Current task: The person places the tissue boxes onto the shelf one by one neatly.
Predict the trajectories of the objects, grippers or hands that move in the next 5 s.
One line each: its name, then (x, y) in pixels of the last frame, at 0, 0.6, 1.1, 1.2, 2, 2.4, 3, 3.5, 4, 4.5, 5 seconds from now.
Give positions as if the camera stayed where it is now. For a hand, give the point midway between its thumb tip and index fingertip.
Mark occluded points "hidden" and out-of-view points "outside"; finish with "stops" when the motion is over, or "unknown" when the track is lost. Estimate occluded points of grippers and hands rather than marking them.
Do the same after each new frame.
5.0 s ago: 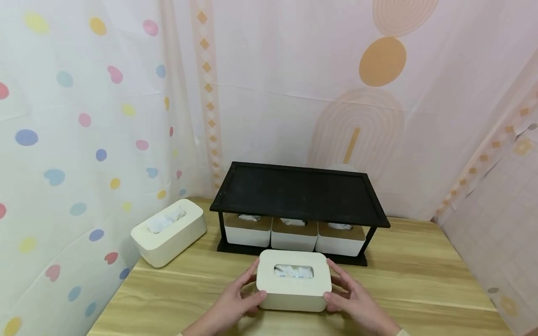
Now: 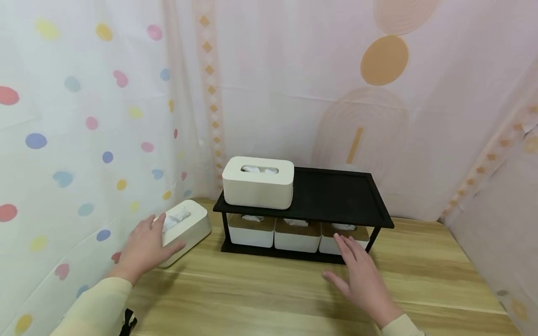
cream tissue box: (178, 231) (177, 231) (185, 259) (186, 265) (256, 278) (287, 281) (287, 281) (287, 280) (293, 274) (309, 263) (320, 252)

